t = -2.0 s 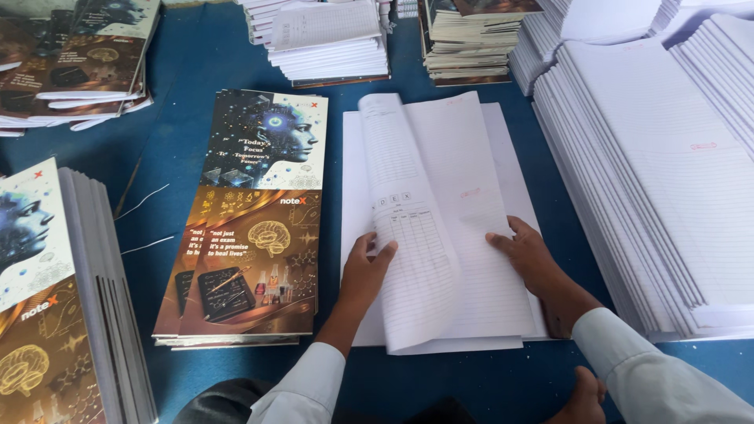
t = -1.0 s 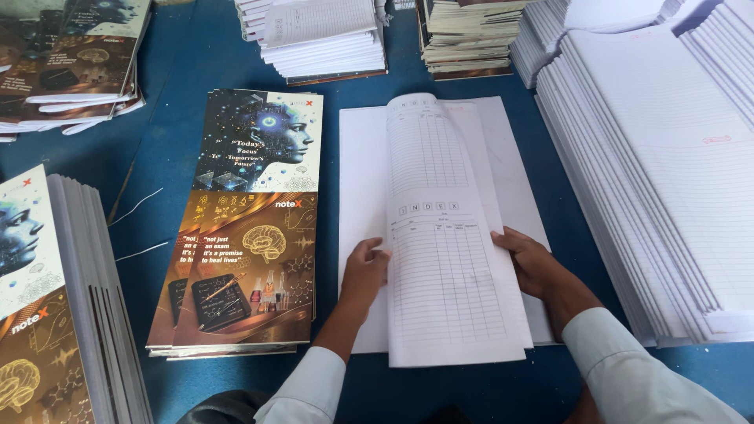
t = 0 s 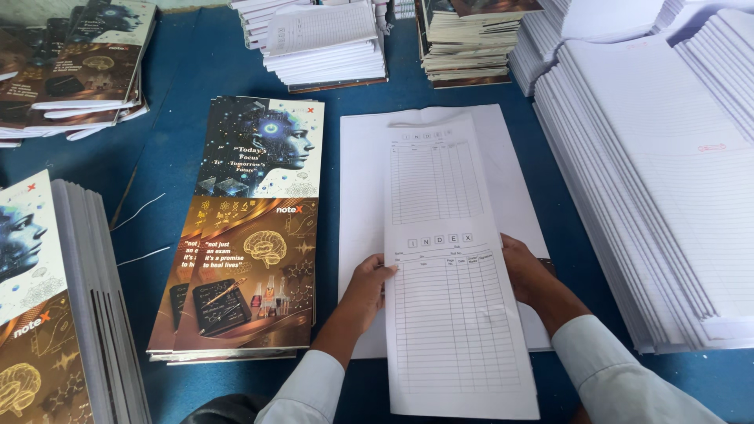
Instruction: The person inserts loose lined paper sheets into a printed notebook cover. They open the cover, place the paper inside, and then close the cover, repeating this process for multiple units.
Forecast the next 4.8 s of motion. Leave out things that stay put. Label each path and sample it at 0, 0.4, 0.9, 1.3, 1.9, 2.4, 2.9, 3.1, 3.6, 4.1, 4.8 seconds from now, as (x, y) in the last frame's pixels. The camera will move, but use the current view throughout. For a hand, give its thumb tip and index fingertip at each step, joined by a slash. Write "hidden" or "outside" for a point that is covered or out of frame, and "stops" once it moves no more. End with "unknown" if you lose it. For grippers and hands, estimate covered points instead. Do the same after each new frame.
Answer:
lined paper bundle with index page: (448, 247) (440, 233) (428, 243) (419, 243) (417, 241) (415, 240) (413, 238) (413, 237) (411, 236) (435, 258) (430, 260)
left hand: (396, 265)/(401, 261) (371, 235)/(387, 234) (358, 233)/(372, 224) (335, 226)/(358, 224) (333, 224)/(363, 229) (330, 223)/(360, 227) (329, 223)/(359, 226) (329, 223)/(359, 225) (346, 232)/(362, 227) (371, 251)/(383, 239) (362, 251)/(373, 239)
right hand: (471, 243)/(469, 242) (474, 243)/(469, 235) (470, 261)/(463, 252) (465, 272)/(458, 259) (468, 274)/(458, 265) (470, 278)/(462, 268) (472, 277)/(462, 265) (470, 278)/(461, 265) (464, 275)/(458, 264) (479, 248)/(463, 234) (468, 259)/(464, 244)

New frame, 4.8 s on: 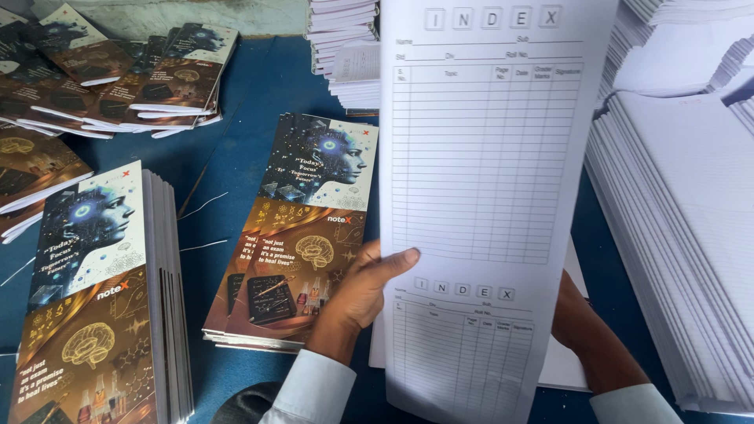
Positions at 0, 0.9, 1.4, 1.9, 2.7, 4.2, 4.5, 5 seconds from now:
lined paper bundle with index page: (474, 273) (463, 255) (501, 247) (497, 269) (501, 272) (511, 271) (513, 269) (518, 261)
left hand: (417, 254)/(425, 246) (417, 241)/(425, 240) (441, 291)/(449, 300) (441, 318)/(442, 324) (440, 325)/(446, 332) (363, 284)/(335, 262) (357, 272)/(344, 280) (358, 258)/(352, 269)
right hand: (509, 277)/(504, 264) (506, 258)/(498, 253) (541, 259)/(539, 253) (524, 286)/(532, 281) (528, 297)/(529, 295) (537, 292)/(544, 283) (537, 292)/(545, 281) (544, 285)/(545, 276)

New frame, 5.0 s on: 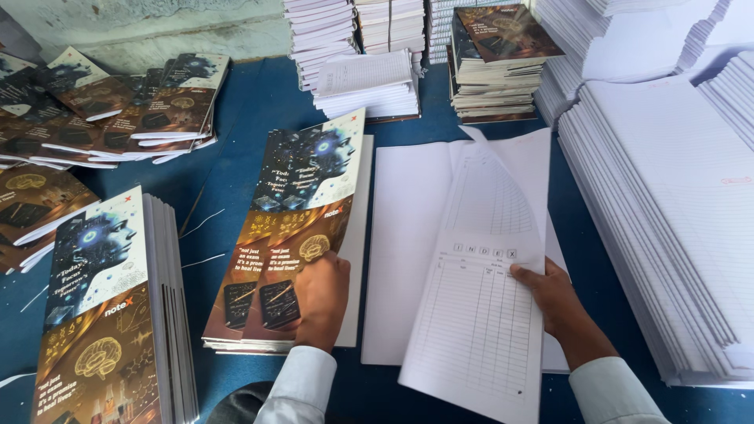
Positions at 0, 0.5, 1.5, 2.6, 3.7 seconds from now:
lined paper bundle with index page: (490, 247) (505, 233) (504, 249) (464, 224) (453, 235)
printed noteX notebook cover: (311, 212) (378, 218) (441, 241) (451, 230) (450, 240)
left hand: (339, 257)/(335, 267) (397, 262)/(391, 273) (400, 269)/(379, 259) (378, 250)/(397, 241) (372, 242)/(400, 248)
right hand: (513, 268)/(517, 260) (529, 255)/(531, 252) (502, 267)/(501, 259) (501, 260)/(490, 245) (498, 272)/(489, 264)

